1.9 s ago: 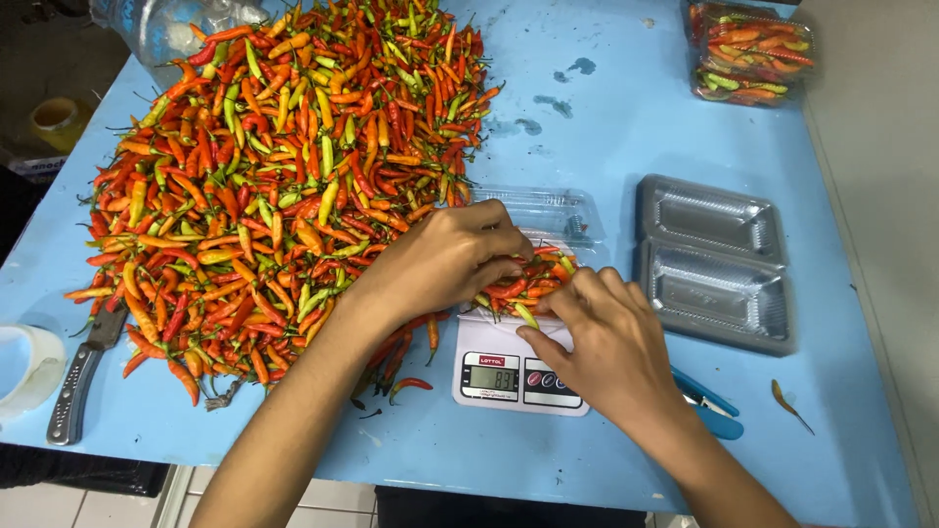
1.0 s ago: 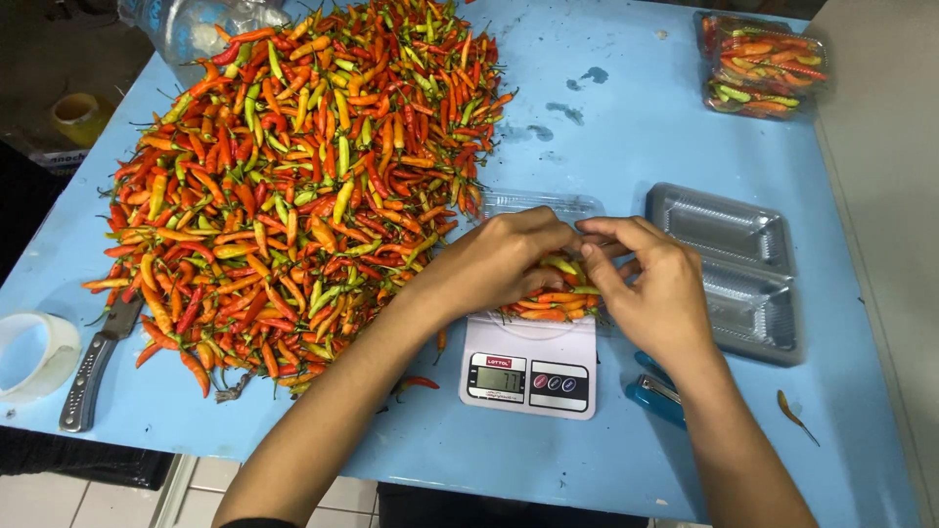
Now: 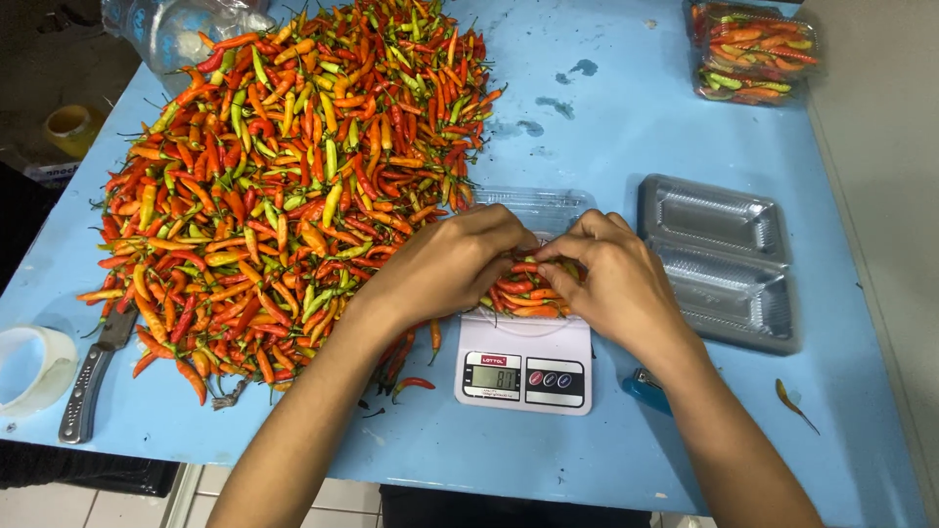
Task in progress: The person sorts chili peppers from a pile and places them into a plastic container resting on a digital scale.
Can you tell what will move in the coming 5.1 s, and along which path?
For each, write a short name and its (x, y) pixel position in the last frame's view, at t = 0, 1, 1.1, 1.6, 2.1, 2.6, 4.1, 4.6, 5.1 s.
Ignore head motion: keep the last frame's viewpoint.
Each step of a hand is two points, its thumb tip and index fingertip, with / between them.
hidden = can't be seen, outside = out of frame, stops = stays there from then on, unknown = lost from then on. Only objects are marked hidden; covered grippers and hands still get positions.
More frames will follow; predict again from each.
left hand: (506, 265)/(530, 252) (477, 259)/(466, 253) (479, 262)/(469, 252) (461, 251)/(465, 240) (464, 295)/(465, 269) (475, 288)/(477, 263) (476, 272)/(470, 269) (469, 293)/(466, 280) (463, 278)/(463, 272)
right hand: (549, 274)/(545, 260) (556, 260)/(555, 248) (559, 260)/(555, 247) (571, 251)/(567, 239) (569, 254)/(566, 242) (570, 255)/(564, 242) (580, 254)/(579, 250) (583, 253)/(579, 250) (483, 322)/(484, 328)

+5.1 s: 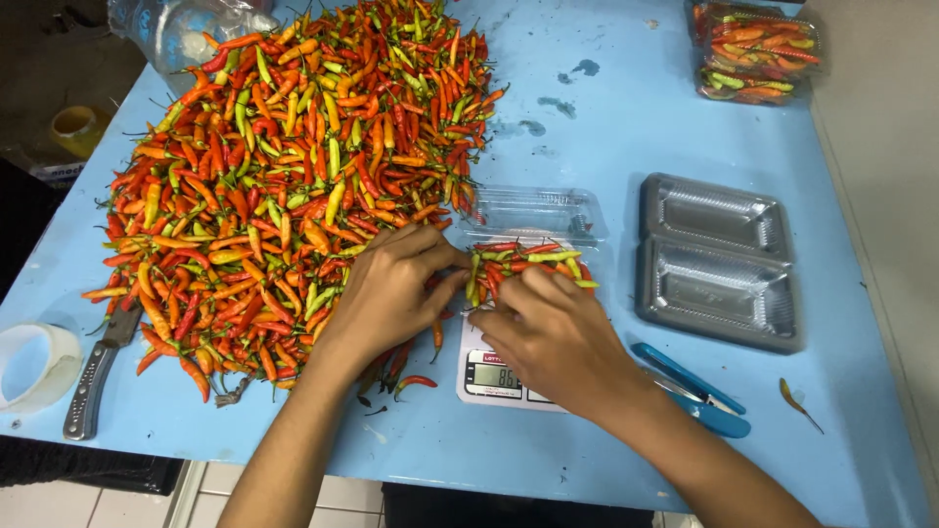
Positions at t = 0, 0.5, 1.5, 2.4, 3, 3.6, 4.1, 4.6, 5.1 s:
handful of mixed chili peppers: hidden hidden hidden hidden (254, 71) (254, 87) (265, 113) (386, 193) (320, 199)
left hand: (464, 276)/(464, 270) (463, 281)/(462, 277) (473, 283)/(471, 277) (315, 96)/(264, 52) (283, 103)/(271, 80) (274, 85)/(262, 78) (278, 112)/(289, 109) (395, 201)/(411, 190) (333, 187)/(346, 185)
right hand: (484, 320)/(485, 326) (480, 317)/(488, 332) (547, 277)/(542, 275) (573, 269)/(570, 268) (566, 271)/(561, 270) (563, 273)/(561, 269) (559, 272)/(552, 270) (454, 223)/(443, 160) (432, 208)/(426, 176)

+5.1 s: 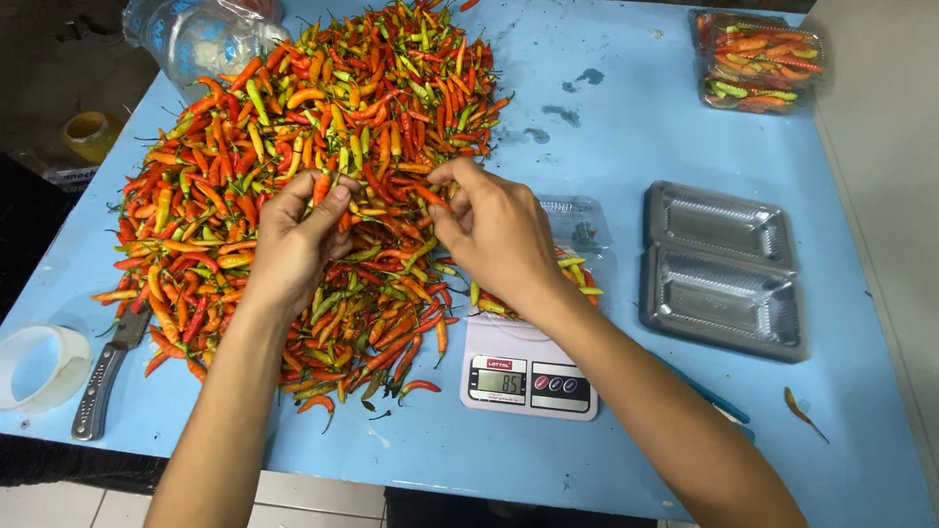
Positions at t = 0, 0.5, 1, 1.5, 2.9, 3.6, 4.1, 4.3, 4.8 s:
handful of mixed chili peppers: (332, 201) (351, 219) (340, 219) (333, 230) (379, 239) (465, 249) (440, 240) (450, 235) (503, 241)
small red chili with green stem: hidden (384, 229) (588, 230) (832, 405) (775, 402) stops
small yellow chili: hidden hidden hidden hidden hidden (522, 256) (594, 266) (599, 279) hidden
left hand: (344, 190)/(356, 188) (374, 194)/(376, 200) (352, 197)/(348, 208) (375, 208)/(368, 209) (423, 219)/(418, 211) (516, 242)/(516, 232) (487, 225)/(489, 219) (495, 221)/(496, 214) (556, 229)/(556, 225)
right hand: (441, 211)/(435, 179) (387, 237)/(390, 221) (565, 277)/(568, 266) (803, 430)/(823, 415) (564, 273)/(555, 270) (537, 264)/(534, 253) (611, 282)/(615, 276) (616, 298)/(625, 292) (569, 286)/(562, 236)

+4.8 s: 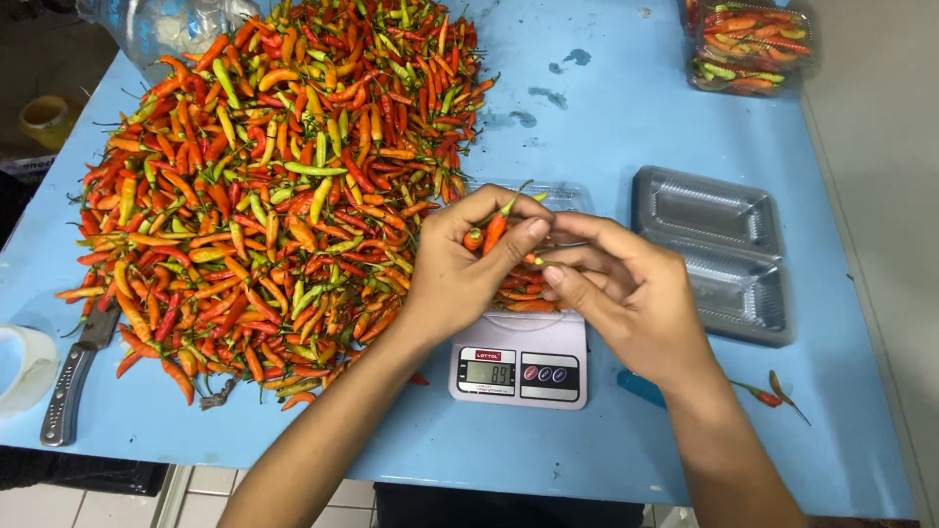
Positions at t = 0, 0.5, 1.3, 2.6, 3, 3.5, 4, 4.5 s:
handful of mixed chili peppers: (490, 235) (497, 238) (471, 230) (482, 237) (479, 239) (484, 237) (485, 241) (492, 244)
long orange chili: hidden hidden (593, 256) (579, 289) stops
left hand: (546, 221)/(545, 217) (544, 221)/(547, 216) (501, 210)/(518, 210) (508, 226)/(533, 216) (507, 226)/(528, 218) (510, 225)/(531, 216) (514, 227)/(537, 217) (526, 231)/(546, 220)
right hand: (558, 279)/(551, 228) (553, 253)/(560, 239) (627, 253)/(642, 247) (590, 236)/(579, 216) (612, 226)/(606, 202) (597, 276)/(593, 272) (613, 228)/(612, 220) (592, 232)/(584, 219)

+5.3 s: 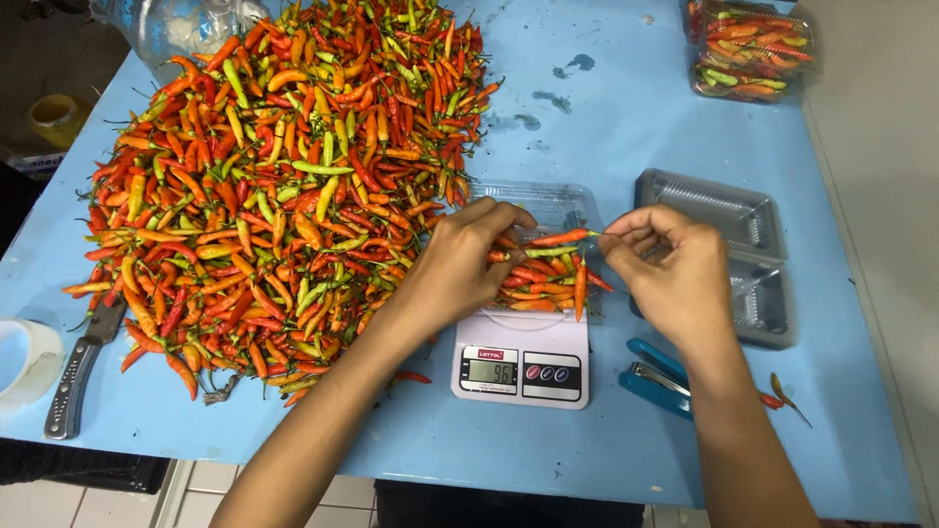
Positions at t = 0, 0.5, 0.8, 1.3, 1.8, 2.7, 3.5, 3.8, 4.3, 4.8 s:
handful of mixed chili peppers: (503, 249) (528, 247) (529, 247) (526, 246) (523, 250) (529, 260) (494, 241) (497, 244) hidden hidden
blemished orange chili: hidden hidden (550, 243) (572, 241) (789, 403) (784, 415) stops
light green chili: hidden hidden hidden (560, 180) (564, 249) (563, 239) (585, 231) (561, 235) (542, 252) (554, 248)
left hand: (513, 258)/(532, 228) (536, 261)/(566, 221) (549, 257)/(578, 213) (555, 255)/(580, 203) (539, 262)/(566, 237) (529, 272)/(564, 266) (484, 239)/(523, 199) (494, 252)/(523, 199) (506, 271)/(512, 255) (495, 236)/(502, 234)
right hand: (606, 242)/(610, 234) (585, 259)/(594, 245) (565, 246)/(570, 232) (598, 250)/(603, 238) (820, 424)/(820, 418) (574, 254)/(559, 216) (613, 240)/(615, 217) (589, 243)/(588, 229) (571, 254)/(554, 245) (580, 239)/(559, 230)

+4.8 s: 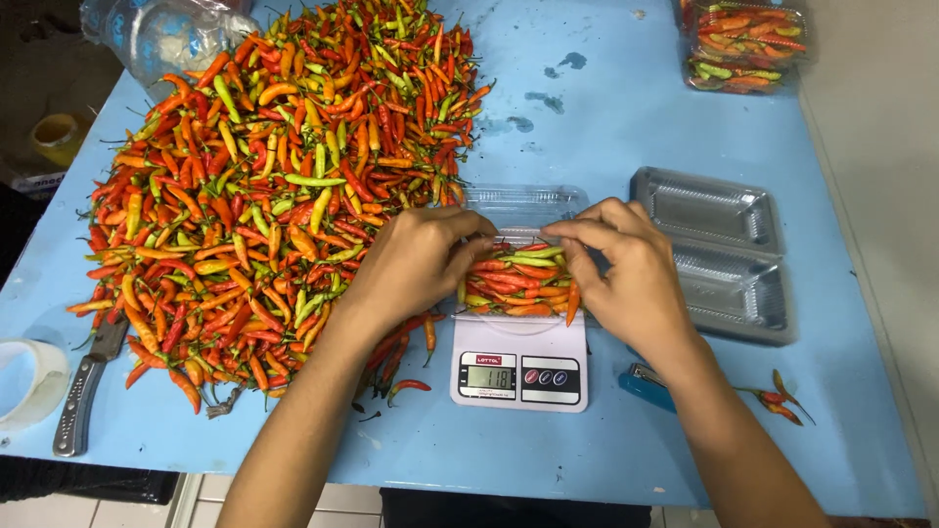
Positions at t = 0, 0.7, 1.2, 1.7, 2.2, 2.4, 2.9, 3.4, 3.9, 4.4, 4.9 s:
handful of mixed chili peppers: hidden hidden hidden hidden hidden (300, 163) (294, 147) (318, 149) (427, 200) (371, 190) (352, 203)
orange and green chili pair: hidden hidden hidden hidden hidden hidden hidden (330, 143) (458, 199) (532, 208) (526, 298)
left hand: (484, 243)/(492, 241) (472, 237)/(474, 229) (459, 468)/(441, 499) (356, 264)/(341, 239) (350, 226)/(329, 185) (359, 206)/(341, 153) (309, 167)/(296, 148) (328, 159)/(330, 140) (459, 212)/(465, 187) (384, 204)/(393, 183) (365, 214)/(375, 198)
right hand: (570, 243)/(548, 235) (607, 232)/(591, 224) (617, 483)/(614, 475) (626, 415)/(631, 401) (629, 411)/(627, 399) (623, 412)/(624, 397) (617, 411)/(609, 402) (581, 365)/(569, 354) (472, 211)/(469, 176) (555, 204)/(558, 191) (538, 282)/(535, 278)

